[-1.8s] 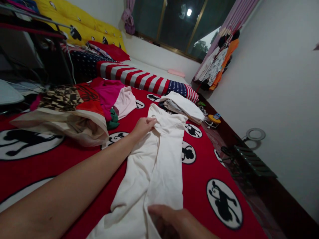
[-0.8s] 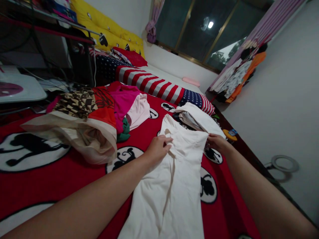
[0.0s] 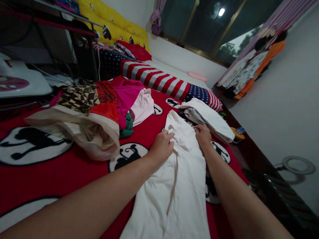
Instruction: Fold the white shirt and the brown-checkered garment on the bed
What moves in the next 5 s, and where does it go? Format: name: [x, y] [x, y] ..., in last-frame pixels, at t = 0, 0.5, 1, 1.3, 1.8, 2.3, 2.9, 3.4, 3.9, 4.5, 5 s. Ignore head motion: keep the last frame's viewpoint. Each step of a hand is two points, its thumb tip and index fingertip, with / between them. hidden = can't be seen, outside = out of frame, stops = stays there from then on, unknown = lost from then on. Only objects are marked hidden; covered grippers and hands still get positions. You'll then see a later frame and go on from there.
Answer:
white shirt: [175, 181] [172, 185] [170, 196] [168, 206] [170, 215] [206, 152] [198, 149] [190, 234] [170, 181] [173, 188] [173, 188]
left hand: [171, 141]/[176, 136] [175, 137]/[178, 130] [168, 132]/[170, 127] [164, 141]/[170, 135] outside [203, 129]/[196, 140] [193, 146]/[185, 139] outside/[139, 235] [160, 135]/[155, 141] [165, 155]/[163, 150] [166, 149]/[166, 145]
right hand: [196, 128]/[193, 127] [176, 137]/[172, 130] [182, 152]/[178, 145] [201, 207]/[190, 189] outside [219, 154]/[210, 163] [215, 170]/[209, 153] [238, 213]/[234, 218] [165, 152]/[166, 140] [201, 140]/[199, 134] [203, 163]/[204, 167]

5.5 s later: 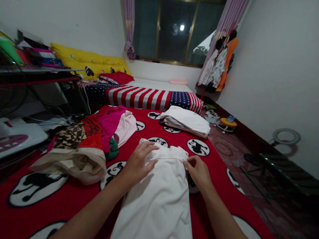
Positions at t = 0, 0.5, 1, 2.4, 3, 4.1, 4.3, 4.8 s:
left hand: [155, 159]/[159, 149] [169, 179]/[171, 152] [161, 166]/[161, 166] [157, 148]/[153, 165] [162, 162]/[163, 150] [148, 150]/[147, 147] [151, 155]/[144, 141] [147, 147]/[142, 137]
right hand: [184, 161]/[187, 161] [173, 164]/[174, 162] [176, 161]/[176, 155] [171, 189]/[174, 188] [183, 163]/[179, 161] [186, 155]/[187, 151] [181, 163]/[183, 151] [187, 155]/[191, 150]

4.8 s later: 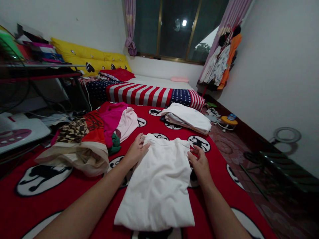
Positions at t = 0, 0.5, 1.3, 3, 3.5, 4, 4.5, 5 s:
white shirt: [160, 181] [159, 176] [158, 186] [157, 170] [153, 198] [155, 194] [146, 196] [146, 196]
left hand: [149, 143]/[143, 133] [180, 232]/[186, 215] [126, 205]/[120, 201] [118, 189]/[119, 184] outside [146, 154]/[143, 147] [135, 154]/[133, 147] [134, 154]/[136, 148]
right hand: [188, 150]/[192, 146] [184, 153]/[188, 147] [173, 146]/[171, 142] [195, 193]/[191, 194] [187, 238]/outside [189, 165]/[191, 162] [174, 205]/[168, 206] [167, 219]/[157, 210]

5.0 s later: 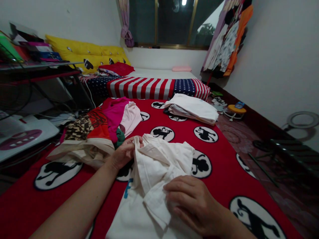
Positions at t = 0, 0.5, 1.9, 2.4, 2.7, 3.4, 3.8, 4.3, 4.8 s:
white shirt: [155, 188] [155, 188] [163, 192] [156, 201] [154, 195] [157, 189] [155, 187] [157, 190] [158, 184]
left hand: [139, 147]/[141, 142] [155, 166]/[157, 157] [150, 173]/[163, 174] [158, 173]/[175, 179] [164, 163]/[167, 144] [157, 148]/[156, 149] [150, 137]/[148, 139] [159, 147]/[158, 152] [150, 144]/[152, 138]
right hand: [177, 210]/[167, 201] [171, 205]/[158, 198] [205, 170]/[207, 167] [171, 164]/[156, 169] [168, 163]/[166, 156] [181, 158]/[182, 161] [175, 168]/[178, 154] [178, 164]/[174, 155] [184, 156]/[179, 149]

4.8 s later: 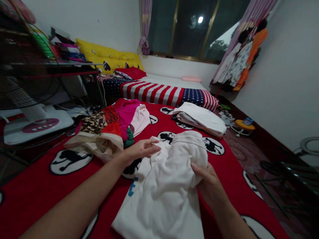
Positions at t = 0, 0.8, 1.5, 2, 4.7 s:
white shirt: [163, 186] [164, 187] [166, 190] [165, 179] [194, 112]
left hand: [159, 146]/[159, 141] [160, 153]/[154, 141] [171, 165]/[176, 162] outside/[206, 221] [150, 142]/[154, 139]
right hand: [192, 162]/[187, 155] [189, 159]/[194, 151] [192, 157]/[195, 151] [190, 156]/[190, 151] [215, 117]/[216, 118]

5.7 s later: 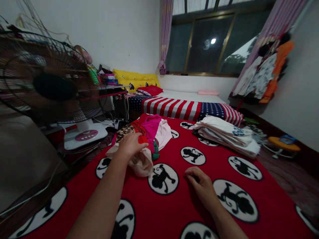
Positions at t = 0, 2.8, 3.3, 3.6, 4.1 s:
brown-checkered garment with red and beige panels: [132, 146] [215, 162] [203, 173] [205, 173] [228, 176]
left hand: [147, 144]/[142, 134] [166, 131]/[161, 122] [185, 152]/[183, 149] [186, 171]/[191, 158] [164, 145]/[167, 142]
right hand: [188, 175]/[185, 176] [242, 154]/[234, 147] [207, 174]/[211, 166] [207, 171]/[204, 164] [304, 173]/outside

